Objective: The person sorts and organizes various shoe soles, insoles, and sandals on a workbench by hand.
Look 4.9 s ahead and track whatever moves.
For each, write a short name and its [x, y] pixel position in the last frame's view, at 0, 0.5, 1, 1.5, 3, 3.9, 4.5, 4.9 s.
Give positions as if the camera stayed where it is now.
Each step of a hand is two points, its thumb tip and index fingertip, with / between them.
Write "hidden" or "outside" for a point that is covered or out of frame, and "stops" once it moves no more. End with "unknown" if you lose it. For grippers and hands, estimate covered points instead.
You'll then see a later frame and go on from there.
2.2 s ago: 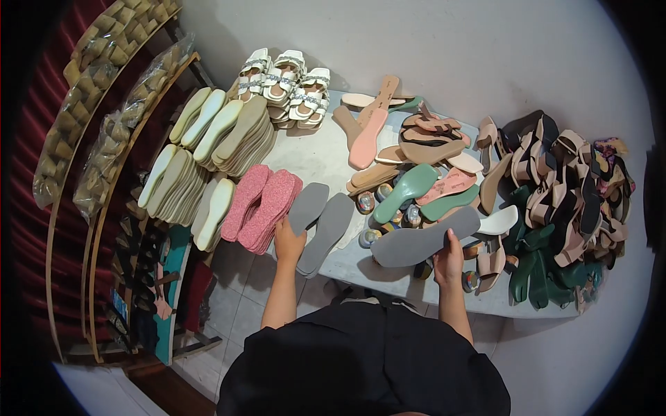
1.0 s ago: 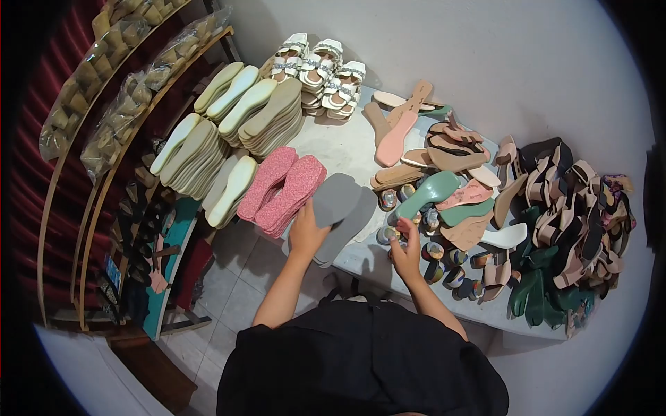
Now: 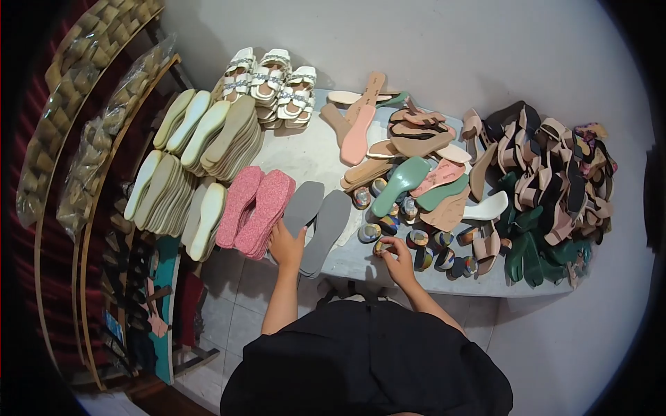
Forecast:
gray insole with tan underside: hidden hidden hidden hidden [448, 186] [445, 200] [468, 239] [417, 266]
gray insole with tan underside: [447, 210] [447, 210] [447, 210] [447, 210] [455, 178] [455, 195] [476, 231] [418, 256]
green insole with pink printed underside: [443, 193] [443, 193] [443, 193] [443, 193] [446, 173] [434, 186] stops
white sole: [486, 208] [486, 208] [486, 208] [486, 208] [479, 189] [472, 199] stops
left hand: [304, 230]/[280, 219] [305, 233]/[282, 216] [364, 232]/[360, 208] [460, 233]/[457, 213] [442, 191]/[439, 187] [436, 214]/[442, 207] [451, 257]/[459, 247] [423, 265]/[419, 248]
right hand: [383, 251]/[382, 241] [392, 255]/[392, 245] [432, 265]/[434, 256] [506, 260]/[508, 252] [499, 215]/[499, 203] [495, 231]/[496, 222] [486, 229]/[499, 215] [447, 247]/[451, 232]

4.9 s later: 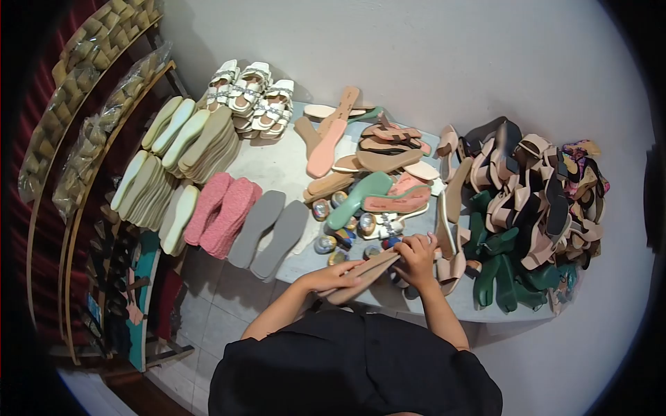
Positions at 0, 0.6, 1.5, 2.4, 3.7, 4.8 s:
gray insole with tan underside: [364, 281] [262, 221] [253, 236] [257, 226] stops
gray insole with tan underside: [360, 270] [348, 221] [289, 239] [290, 230] [285, 235] [285, 235]
green insole with pink printed underside: [396, 202] [396, 202] [396, 202] [396, 202] [396, 202] [412, 201]
left hand: [362, 280]/[366, 262] [246, 238]/[259, 238] [247, 269]/[230, 238] [276, 264]/[266, 237] [287, 262]/[288, 249] [399, 212]/[396, 194]
right hand: [394, 265]/[396, 249] [335, 242]/[344, 231] [279, 257]/[299, 243] [286, 262]/[313, 246] [337, 266]/[353, 251] [475, 264]/[481, 250]

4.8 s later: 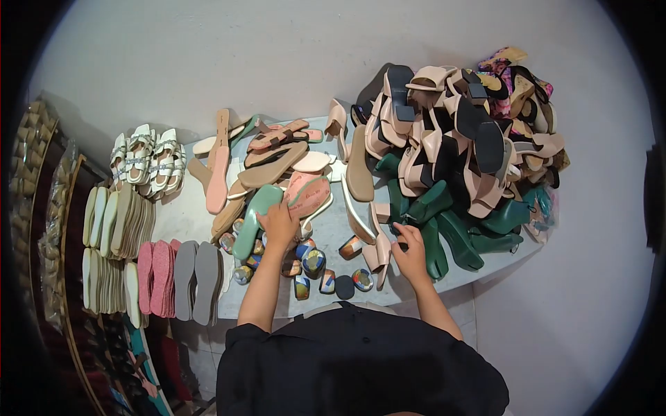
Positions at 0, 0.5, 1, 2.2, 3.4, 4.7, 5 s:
gray insole with tan underside: [370, 88] [370, 88] [370, 88] [372, 88] [283, 200] [203, 277] [201, 280]
green insole with pink printed underside: [308, 200] [353, 212] [349, 202] [340, 207] stops
left hand: [295, 218]/[286, 201] [330, 229]/[331, 220] [331, 219]/[321, 201] [353, 198]/[347, 183] [316, 218]/[293, 202] [211, 305]/[193, 288] [211, 304]/[193, 291]
right hand: [395, 244]/[396, 226] [369, 227]/[382, 195] [367, 213]/[370, 192] [381, 70]/[388, 61] [332, 231]/[334, 223] [234, 306]/[233, 298] [222, 310]/[222, 302]

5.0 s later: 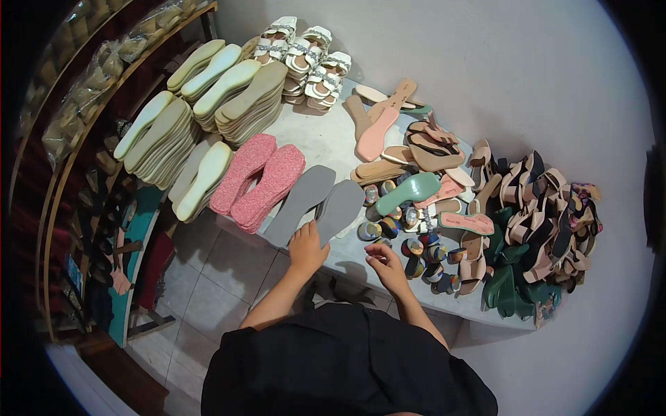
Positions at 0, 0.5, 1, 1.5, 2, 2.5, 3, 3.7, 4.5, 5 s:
glossy mint green sole: [408, 192] [408, 192] [408, 192] [408, 192] [414, 190] [440, 194] [467, 239] [470, 226] [472, 237] [435, 239]
tan brown insole: [436, 159] [436, 159] [436, 159] [436, 159] [436, 159] [436, 159] [436, 159] [434, 160] [430, 220] [400, 253]
left hand: [326, 245]/[312, 220] [325, 246]/[311, 224] [332, 246]/[311, 217] [376, 241]/[372, 220] [402, 211]/[401, 185] [434, 213]/[427, 198] [451, 234]/[448, 229] [422, 160]/[406, 143] [442, 187]/[437, 181] [402, 233]/[397, 222]
right hand: [366, 259]/[365, 251] [350, 262]/[349, 252] [359, 264]/[360, 255] [403, 265]/[406, 251] [445, 267]/[447, 254] [455, 262]/[454, 251] [473, 243]/[471, 236] [473, 232]/[476, 221] [477, 254]/[482, 240] [442, 261]/[449, 243]

